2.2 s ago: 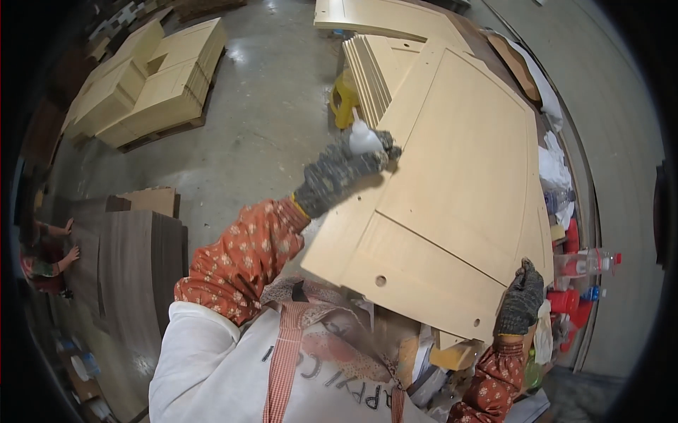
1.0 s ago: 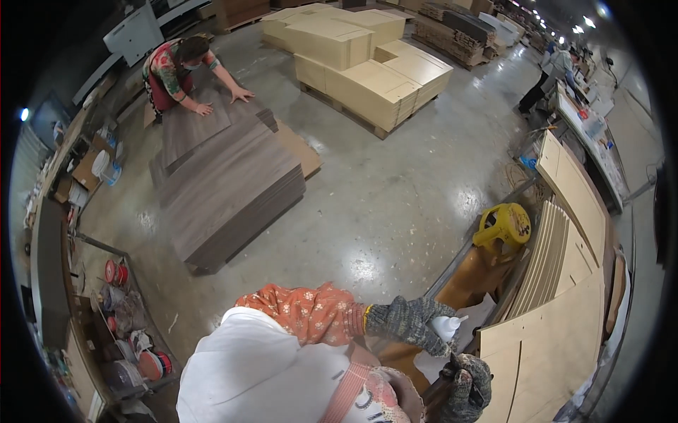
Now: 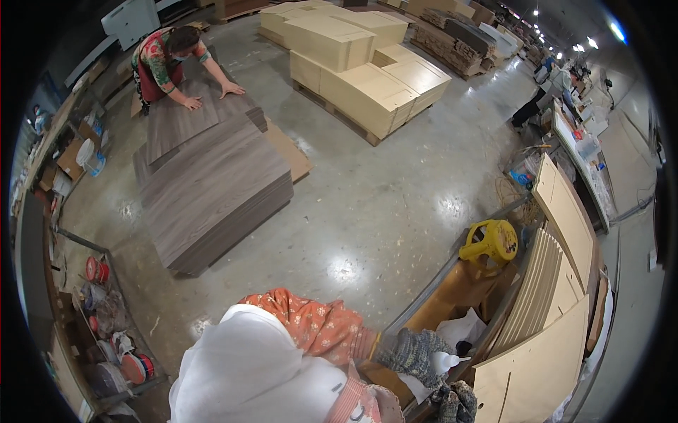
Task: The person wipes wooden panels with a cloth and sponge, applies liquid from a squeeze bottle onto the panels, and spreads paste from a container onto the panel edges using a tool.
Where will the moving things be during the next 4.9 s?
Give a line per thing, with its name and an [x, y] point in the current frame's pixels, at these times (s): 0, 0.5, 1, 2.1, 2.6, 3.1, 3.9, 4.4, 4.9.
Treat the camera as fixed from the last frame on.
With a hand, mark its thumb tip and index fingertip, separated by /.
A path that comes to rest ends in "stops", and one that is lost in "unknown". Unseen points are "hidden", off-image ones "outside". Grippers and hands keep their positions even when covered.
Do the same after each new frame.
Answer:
light wooden panel with grooves and holes: [535, 372] [535, 371] [534, 379] [537, 377] [535, 380] [537, 374] [530, 383] [528, 401] [524, 401]
small white squeeze bottle: [444, 363] [441, 339] [455, 354] [452, 384] [448, 380] [448, 378] [423, 376] [421, 391] [422, 385]
thin metal scraper blade: hidden hidden [458, 397] hidden [489, 416] [489, 415] [488, 414] [474, 409] [460, 406]
left hand: [445, 364]/[438, 349] [442, 368]/[443, 353] [450, 383]/[455, 369] [448, 407]/[456, 387] [443, 397]/[454, 377] [443, 398]/[455, 382] [415, 401]/[423, 374] [413, 407]/[432, 386] [416, 400]/[431, 380]
right hand: [459, 384]/[462, 374] [457, 378]/[459, 368] [469, 406]/[502, 393] outside/[507, 412] [505, 415]/[511, 402] [502, 408]/[508, 396] [501, 417]/[507, 404] outside/[480, 408] [461, 421]/[472, 402]

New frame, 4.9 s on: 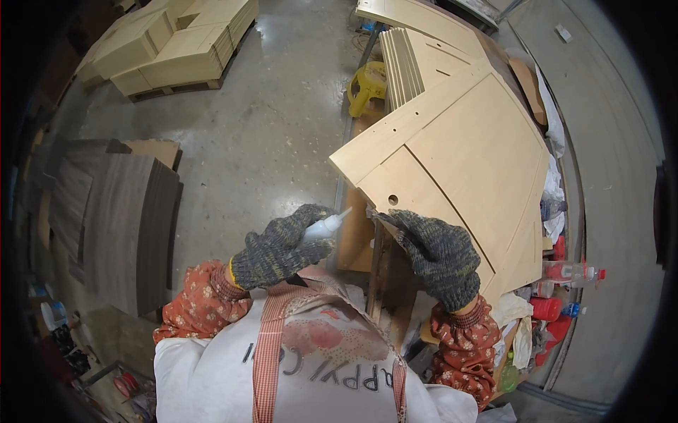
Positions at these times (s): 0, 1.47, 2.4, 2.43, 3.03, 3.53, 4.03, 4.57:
small white squeeze bottle: [324, 227] [329, 226] [345, 210] [344, 211] [351, 208] hidden hidden hidden
left hand: [329, 247]/[332, 216] [330, 243]/[336, 211] [326, 224]/[340, 199] [325, 223]/[339, 200] [330, 217]/[353, 190] [332, 210]/[352, 189] [336, 206]/[361, 185] [337, 206]/[359, 186]
right hand: [410, 243]/[398, 210] [413, 263]/[401, 220] [368, 285]/[385, 240] [360, 292]/[384, 243] [381, 266]/[387, 240] [361, 276]/[357, 251] [385, 290]/[374, 259] [370, 296]/[362, 265]

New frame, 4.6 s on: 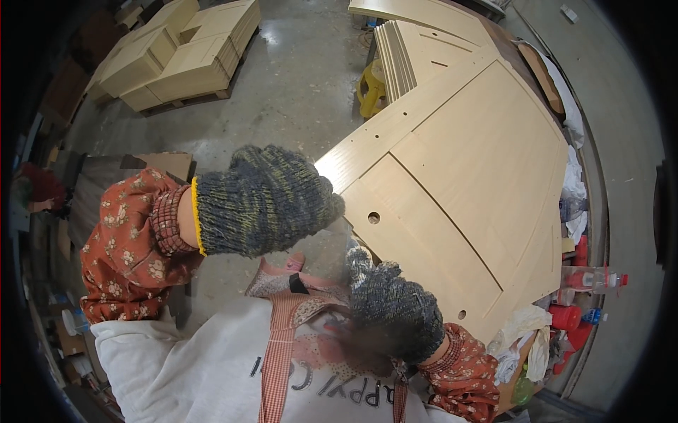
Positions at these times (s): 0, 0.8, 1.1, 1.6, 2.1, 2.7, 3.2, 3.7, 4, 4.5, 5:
right hand: [350, 315]/[343, 282] [319, 325]/[326, 255] [312, 312]/[313, 250] [330, 329]/[322, 277] [332, 324]/[319, 282] [338, 322]/[328, 280] [340, 316]/[352, 267] [323, 319]/[349, 251] [333, 308]/[353, 248] [328, 316]/[345, 253] [367, 300]/[366, 255]

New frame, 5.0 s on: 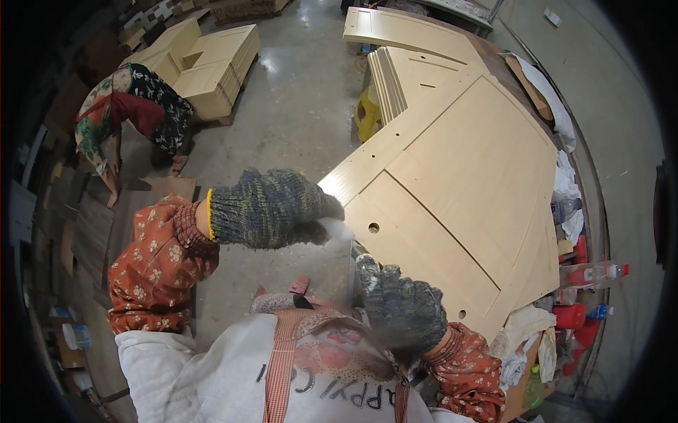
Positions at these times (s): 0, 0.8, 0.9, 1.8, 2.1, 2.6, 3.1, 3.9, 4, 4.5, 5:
light wooden panel with grooves and holes: [460, 185] [457, 172] [455, 169] [454, 161] [456, 164] [454, 169] [461, 176] [441, 154] [456, 164] [453, 161] [487, 187]
small white squeeze bottle: [336, 227] [381, 163] [379, 162] [384, 181] [392, 186] [395, 180] [418, 188] [430, 191] [435, 194] [404, 182] [387, 174]
thin metal scraper blade: [360, 250] [369, 253] [368, 250] [374, 254] [376, 255] [376, 253] hidden hidden hidden hidden hidden
left hand: [319, 242]/[338, 215] [378, 182]/[387, 160] [376, 181]/[388, 161] [376, 191]/[391, 175] [379, 200]/[396, 183] [387, 198]/[392, 180] [405, 205]/[403, 190] [412, 212]/[414, 196] [417, 214]/[417, 199] [393, 205]/[401, 182] [377, 187]/[384, 171]
right hand: [373, 307]/[371, 265] [373, 282]/[380, 272] [373, 276]/[381, 267] [381, 286]/[388, 267] [384, 283]/[393, 276] [376, 278]/[389, 267] [398, 279]/[409, 273] [406, 261]/[419, 274] [410, 270]/[436, 260] [387, 267]/[418, 251] [387, 267]/[416, 240]

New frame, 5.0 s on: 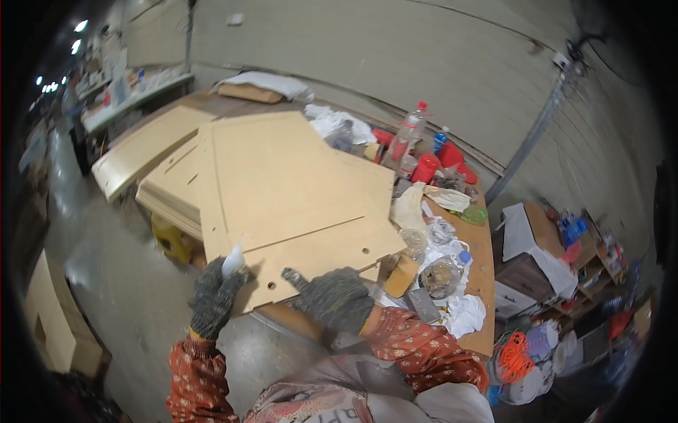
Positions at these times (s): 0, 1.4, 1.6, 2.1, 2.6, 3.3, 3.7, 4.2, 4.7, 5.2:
light wooden panel with grooves and holes: [286, 196] [263, 194] [270, 188] [275, 199] [265, 206] stops
small white squeeze bottle: [233, 262] hidden [183, 252] [226, 262] [244, 256] [249, 250] [248, 251] stops
left hand: [239, 276]/[230, 263] [167, 292]/[164, 289] [189, 267]/[183, 258] [236, 275]/[233, 266] [253, 271]/[246, 259] [255, 264]/[246, 255] [260, 266]/[250, 254] [252, 264]/[247, 258] [255, 266]/[247, 257] [257, 269]/[249, 257]
right hand: [302, 300]/[292, 270] [299, 325]/[298, 318] [339, 293]/[343, 289] [313, 316]/[325, 309] [310, 304]/[322, 296] [305, 300]/[321, 295] [307, 303]/[321, 297] [308, 300]/[321, 293] [316, 311]/[310, 304] [323, 327]/[320, 317]

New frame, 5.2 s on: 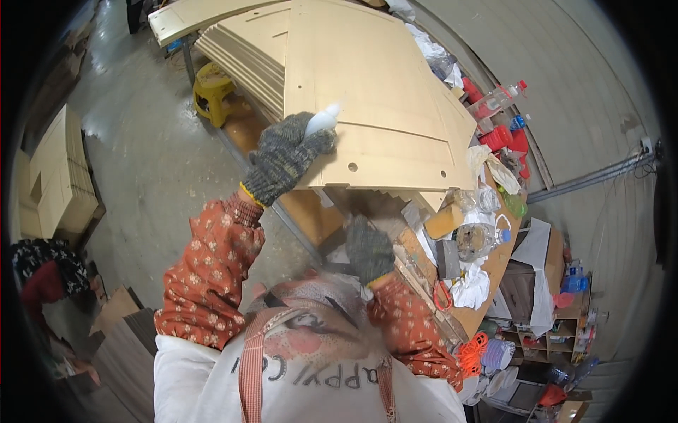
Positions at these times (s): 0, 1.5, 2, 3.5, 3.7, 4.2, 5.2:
light wooden panel with grooves and holes: [366, 85] [375, 89] [375, 93] [381, 88] [394, 91] [389, 91] [384, 92]
small white squeeze bottle: [322, 122] [315, 119] [314, 119] [292, 118] [298, 116] [275, 115] [253, 148]
left hand: [330, 145]/[323, 131] [325, 134]/[319, 130] [323, 137]/[315, 130] [306, 145]/[298, 127] [306, 133]/[298, 123] [286, 129]/[275, 117] [266, 169]/[249, 137]
right hand: [355, 236]/[354, 224] [353, 234]/[352, 209] [356, 239]/[351, 205] [353, 204]/[352, 190] [352, 206]/[353, 202] [375, 221]/[374, 217] [467, 278]/[468, 264]

